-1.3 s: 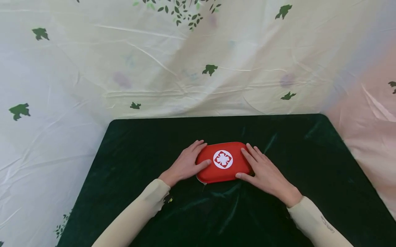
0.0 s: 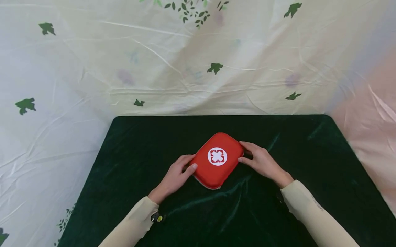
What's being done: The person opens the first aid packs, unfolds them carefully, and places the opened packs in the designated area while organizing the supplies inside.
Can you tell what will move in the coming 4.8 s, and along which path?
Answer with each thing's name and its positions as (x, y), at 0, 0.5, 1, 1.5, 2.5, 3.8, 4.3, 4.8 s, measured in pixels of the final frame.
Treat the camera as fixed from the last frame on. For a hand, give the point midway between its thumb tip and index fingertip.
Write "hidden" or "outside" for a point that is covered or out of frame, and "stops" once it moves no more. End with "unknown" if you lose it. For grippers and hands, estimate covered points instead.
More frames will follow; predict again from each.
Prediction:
red zippered first aid case: (218, 161) (216, 162) (214, 163) (215, 163) (216, 163) (221, 161) (225, 161) (230, 162)
left hand: (198, 160) (197, 170) (197, 178) (197, 177) (197, 162) (212, 151) (226, 149) (227, 152)
right hand: (240, 151) (236, 146) (226, 142) (225, 143) (228, 150) (236, 153) (243, 150) (255, 149)

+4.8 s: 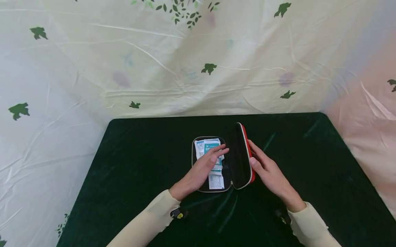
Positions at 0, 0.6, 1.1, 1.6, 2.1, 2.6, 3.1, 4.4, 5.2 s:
teal and white sachet: (212, 150) (212, 150) (212, 150) (212, 150) (212, 150) (212, 150) (212, 150) (218, 158) (221, 155)
left hand: (222, 151) (201, 154) (199, 163) (200, 169) unknown
right hand: (250, 148) (259, 151) (265, 154) (266, 159) (266, 161) (264, 152) (247, 150) (226, 154) (228, 154)

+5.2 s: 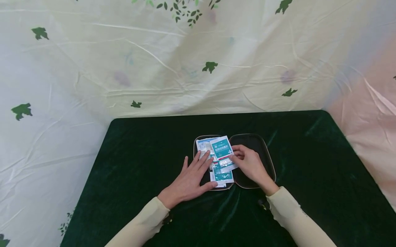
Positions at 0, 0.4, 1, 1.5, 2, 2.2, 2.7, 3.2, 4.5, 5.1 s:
teal and white sachet: (224, 154) (232, 151) (251, 149) (260, 150) (264, 152) (262, 154) (256, 153) (252, 154) (246, 153) (243, 153)
right hand: (231, 152) (239, 151) (258, 149) (268, 149) (271, 149) (269, 149) (263, 149) (259, 150) (255, 149) (254, 149)

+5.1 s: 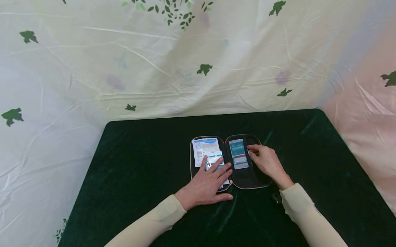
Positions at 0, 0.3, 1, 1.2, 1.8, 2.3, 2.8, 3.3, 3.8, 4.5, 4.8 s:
teal and white sachet: (217, 165) (217, 165) (217, 165) (217, 165) (217, 165) (220, 167) (222, 169) (228, 166) (240, 161) (259, 151) (261, 151)
right hand: (250, 149) (250, 149) (251, 149) (248, 149) (233, 156) (226, 161) (228, 160) (235, 157) (249, 152) (269, 144) (271, 144)

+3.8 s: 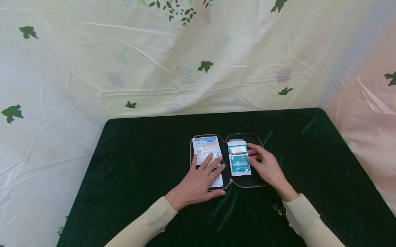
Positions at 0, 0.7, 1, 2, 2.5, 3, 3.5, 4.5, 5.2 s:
teal and white sachet: (239, 158) (259, 150) (261, 150) (256, 151) (253, 151) (249, 152) (247, 152) (244, 152) (244, 152)
right hand: (248, 150) (269, 143) (271, 142) (263, 143) (260, 143) (255, 145) (254, 145) stops

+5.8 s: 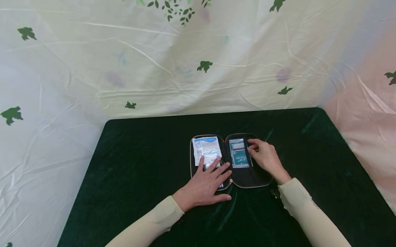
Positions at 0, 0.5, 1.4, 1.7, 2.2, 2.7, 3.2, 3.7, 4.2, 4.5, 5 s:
right hand: (249, 144) (251, 146) (250, 147) (251, 146) (245, 145) (235, 154) (226, 166) (223, 172) (227, 171) stops

